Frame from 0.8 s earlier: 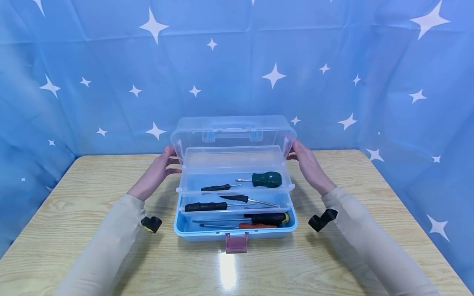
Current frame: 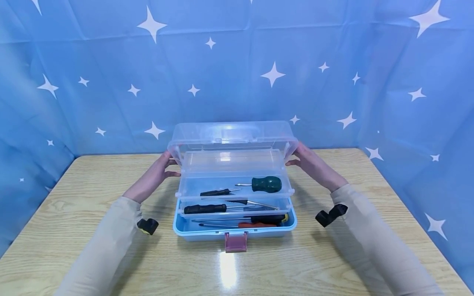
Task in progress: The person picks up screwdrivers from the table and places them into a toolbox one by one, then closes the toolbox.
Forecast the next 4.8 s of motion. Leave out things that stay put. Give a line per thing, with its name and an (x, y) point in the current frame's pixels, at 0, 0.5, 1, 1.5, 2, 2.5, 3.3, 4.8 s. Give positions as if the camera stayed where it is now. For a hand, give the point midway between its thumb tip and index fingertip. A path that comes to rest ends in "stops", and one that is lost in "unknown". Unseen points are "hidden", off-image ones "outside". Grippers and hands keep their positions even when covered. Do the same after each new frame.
left hand: (184, 149) (179, 156) (179, 162) (184, 170) unknown
right hand: (293, 143) (297, 152) (297, 153) (293, 162) (294, 167) (294, 169) (292, 177) (265, 223)

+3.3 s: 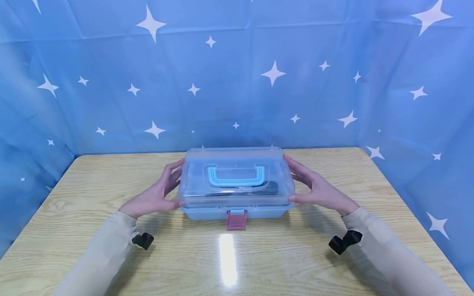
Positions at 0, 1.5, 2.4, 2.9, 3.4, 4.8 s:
left hand: (190, 182) (202, 167) unknown
right hand: (292, 177) (265, 223) (253, 230) (256, 237) (253, 229) (253, 218)

